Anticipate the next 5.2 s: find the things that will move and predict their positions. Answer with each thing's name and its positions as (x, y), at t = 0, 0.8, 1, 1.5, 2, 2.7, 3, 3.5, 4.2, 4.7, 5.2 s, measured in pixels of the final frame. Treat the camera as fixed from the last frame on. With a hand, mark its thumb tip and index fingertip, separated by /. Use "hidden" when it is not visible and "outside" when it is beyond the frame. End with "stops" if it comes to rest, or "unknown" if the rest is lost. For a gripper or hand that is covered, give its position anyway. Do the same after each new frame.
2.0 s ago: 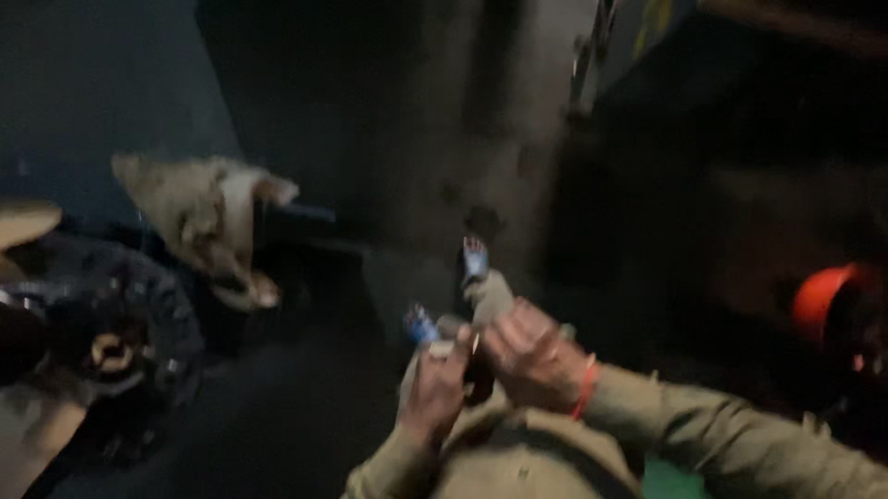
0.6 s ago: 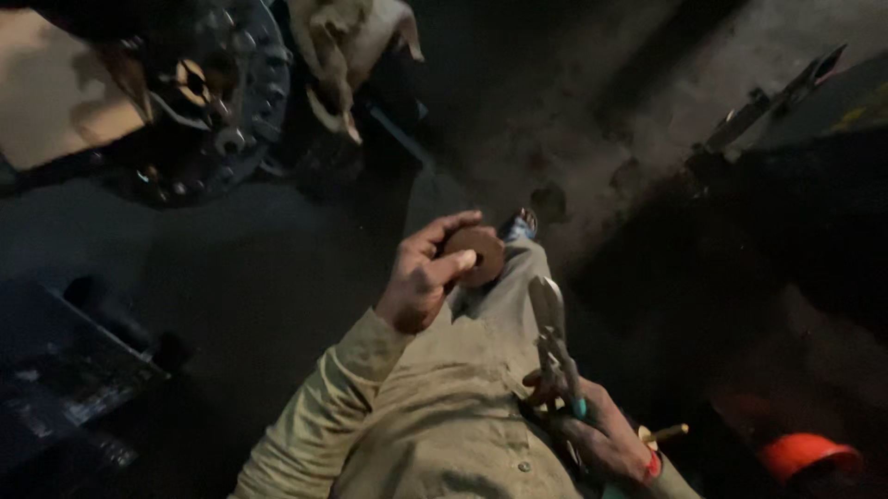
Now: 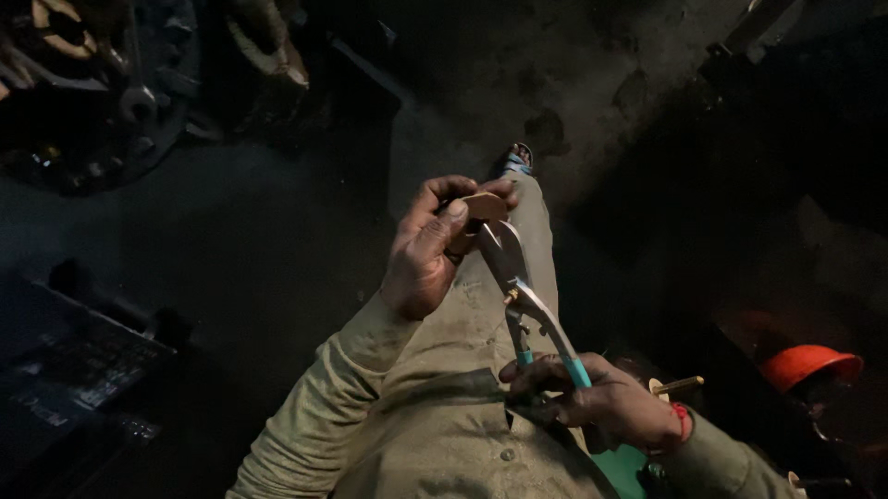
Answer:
brown round gasket washer: (480, 212) (493, 224) (487, 217) (498, 222) (494, 234) (487, 237) (488, 240) (462, 232) (486, 227) (483, 261) (480, 266)
tin snips with teal handles: (518, 294) (514, 296) (515, 300) (521, 311) (515, 322) (499, 335) (502, 338) (532, 324) (513, 324) (516, 347) (510, 342)
left hand: (457, 204)/(477, 184) (466, 210)/(488, 185) (461, 207)/(483, 180) (474, 208)/(506, 204) (477, 212)/(503, 212) (464, 215)/(488, 213) (471, 217)/(494, 220) (448, 196)/(476, 194) (466, 211)/(491, 199) (474, 238)/(503, 242) (466, 246)/(499, 252)
right hand: (571, 420)/(518, 392) (562, 414)/(529, 394) (569, 419)/(535, 401) (562, 415)/(546, 408) (553, 423)/(539, 418) (542, 424)/(519, 415) (548, 427)/(531, 420) (576, 434)/(545, 411) (591, 436)/(541, 400) (580, 432)/(548, 409) (573, 428)/(568, 425)

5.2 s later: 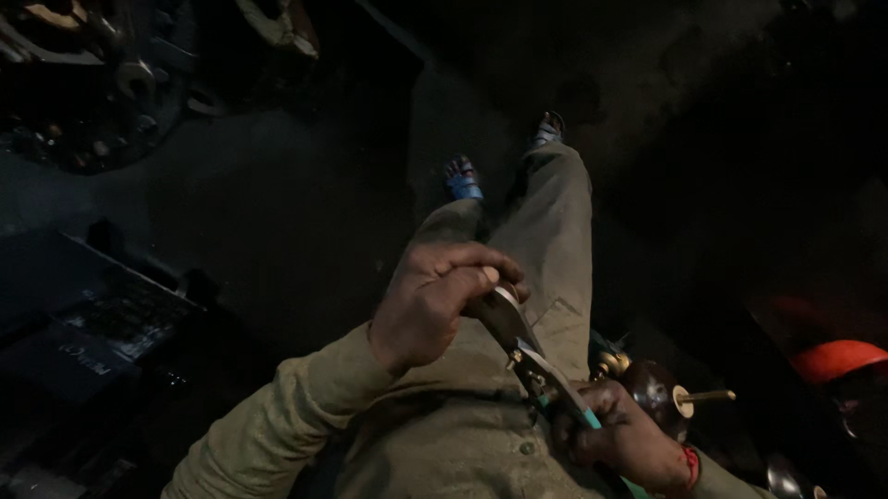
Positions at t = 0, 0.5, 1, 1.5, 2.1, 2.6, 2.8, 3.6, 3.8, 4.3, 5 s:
brown round gasket washer: (494, 290) (482, 298) (471, 296) (462, 311) (489, 312) (506, 297) (475, 270) (488, 238) (502, 248) (488, 276) (474, 300)
tin snips with teal handles: (523, 353) (518, 355) (505, 350) (483, 352) (572, 236) (597, 239) (576, 289) (543, 328) (543, 321) (534, 339) (542, 361)
left hand: (479, 270)/(516, 273) (479, 281)/(506, 292) (469, 283)/(493, 292) (463, 293)/(477, 299) (470, 281)/(516, 262) (480, 303)/(494, 255) (454, 265)/(466, 221) (489, 268)/(502, 202) (495, 281)/(516, 214) (490, 301)/(510, 247) (481, 331)/(509, 284)
right hand: (581, 450)/(576, 446) (573, 438)/(575, 443) (556, 420)/(560, 433) (550, 409)/(527, 401) (529, 336)/(514, 324) (533, 330)/(523, 336) (556, 385)/(542, 366) (590, 444)/(560, 434) (605, 462)/(575, 447) (593, 470)/(566, 453) (604, 459)/(580, 443)

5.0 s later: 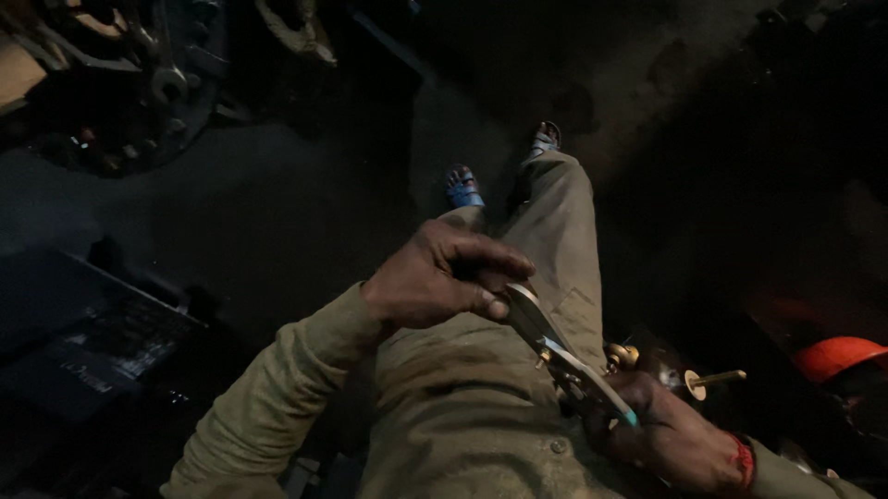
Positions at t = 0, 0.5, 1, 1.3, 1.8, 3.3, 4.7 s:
brown round gasket washer: (493, 284) (488, 293) (487, 301) (489, 302) (521, 334) (473, 196) (498, 217)
tin snips with teal handles: (552, 352) (549, 364) (652, 306) (614, 279) (607, 224) (526, 270) (544, 298)
left hand: (500, 313)/(525, 268) (495, 324)/(521, 280) (491, 331)/(519, 256) (480, 323)/(486, 235) (495, 347)/(516, 259) (471, 227)/(466, 155) (485, 189)/(514, 198)
right hand: (618, 444)/(594, 431) (602, 449)/(597, 455) (614, 393)/(602, 379) (566, 392)/(560, 372) (557, 330)/(537, 316) (591, 418)/(572, 405) (581, 401)/(557, 389)

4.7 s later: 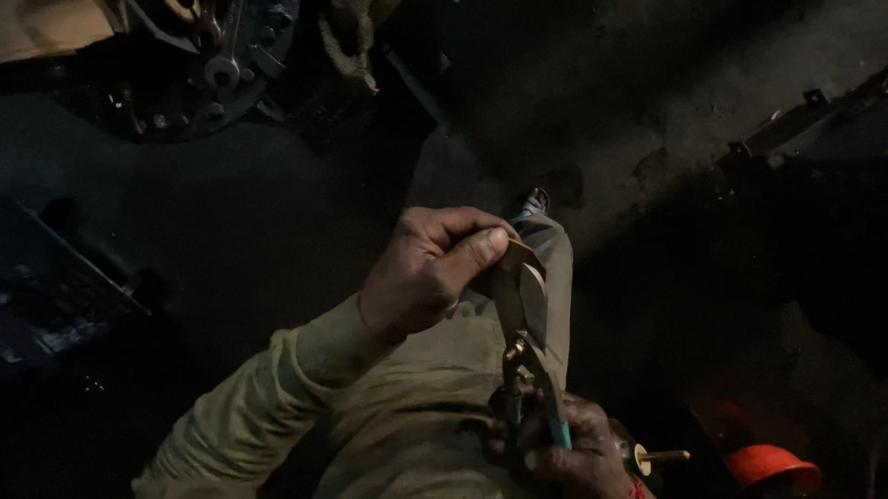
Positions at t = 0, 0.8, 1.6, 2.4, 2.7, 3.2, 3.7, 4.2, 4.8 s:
brown round gasket washer: (505, 263) (488, 260) (486, 270) (518, 260) (522, 255) (512, 251) (519, 248) (522, 249) (520, 272)
tin snips with teal handles: (522, 348) (534, 362) (549, 345) (562, 358) (579, 368) (580, 368) (546, 344) (532, 331) (536, 362)
left hand: (499, 237)/(521, 250) (481, 225)/(502, 219) (500, 226)/(521, 229) (489, 236)/(527, 213) (496, 228)/(531, 208) (487, 222)/(521, 202) (498, 232)/(530, 204) (505, 231)/(538, 231) (511, 249)/(534, 262)
right hand: (540, 454)/(519, 439) (578, 459)/(549, 459) (592, 469)/(568, 474) (616, 480)/(571, 469) (627, 486)/(570, 470) (612, 495)/(584, 492) (604, 487)/(572, 491) (570, 478)/(555, 467) (576, 487)/(556, 471)

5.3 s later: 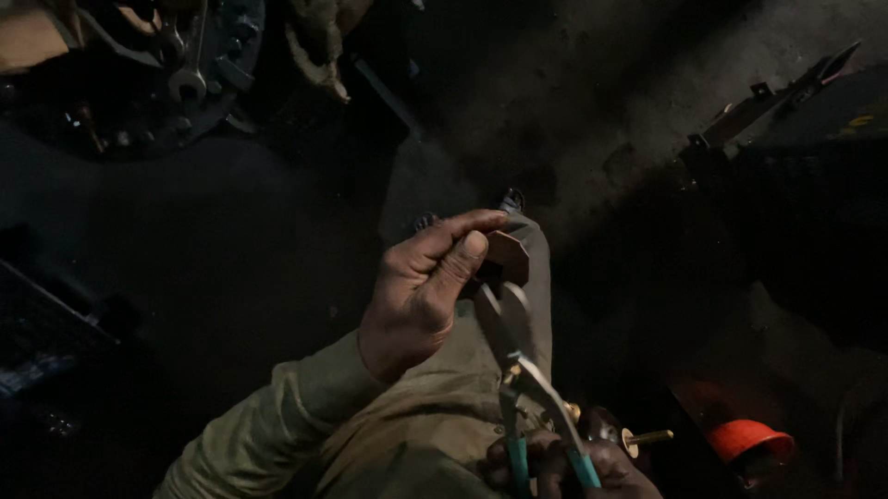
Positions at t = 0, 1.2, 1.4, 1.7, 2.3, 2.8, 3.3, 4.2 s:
brown round gasket washer: (498, 262) (474, 299) (474, 305) (480, 305) (474, 309) (468, 324) (473, 320) (474, 356)
tin snips with teal handles: (518, 369) (528, 399) (533, 407) (531, 415) (537, 409) (536, 402) (540, 417) (541, 448)
left hand: (475, 244)/(505, 226) (475, 331)/(501, 286) (474, 337)/(501, 294) (478, 342)/(505, 296) (471, 343)/(503, 277) (469, 345)/(506, 305) (481, 353)/(506, 303) (468, 388)/(507, 350)
right hand: (580, 476)/(551, 478) (584, 473)/(575, 416) (572, 476)/(578, 435) (545, 473)/(547, 455) (552, 488)/(545, 450) (556, 492)/(548, 454) outside/(549, 463) outside/(558, 467)

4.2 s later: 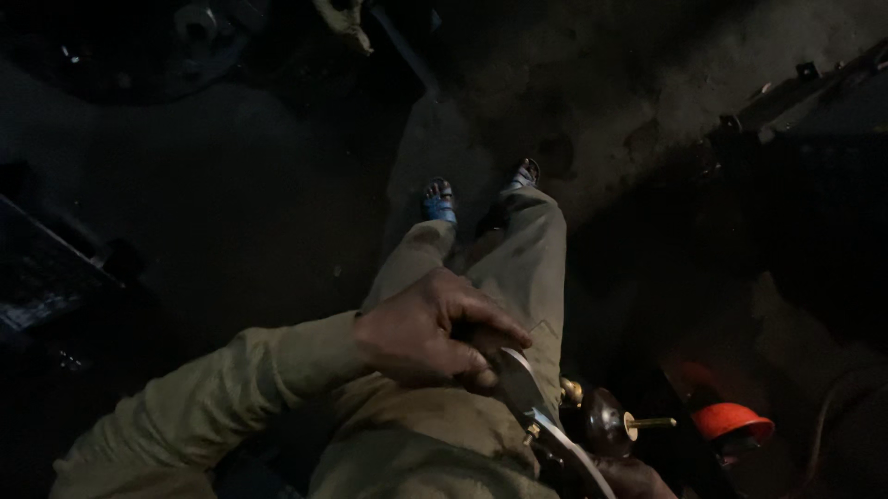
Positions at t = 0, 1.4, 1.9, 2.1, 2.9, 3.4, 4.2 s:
brown round gasket washer: (493, 342) (470, 347) (479, 332) (433, 291) (194, 244) (116, 197) (251, 167)
tin snips with teal handles: (540, 426) (606, 327) (592, 301) (527, 239) outside outside outside
small brown bushing with brass stud: (81, 61) (81, 61) (81, 61) (81, 61) (81, 61) (180, 134) (320, 238)
left hand: (484, 374)/(527, 339) (432, 370)/(482, 280) (462, 351)/(480, 281) (421, 270)/(430, 252) (177, 214)/(164, 207) (108, 190)/(125, 188) (227, 198)/(241, 155)
right hand: (567, 481)/(555, 446) (558, 394)/(563, 342) (547, 372)/(551, 325) (516, 304)/(516, 275) outside (82, 32)/outside (303, 255)/(318, 209)

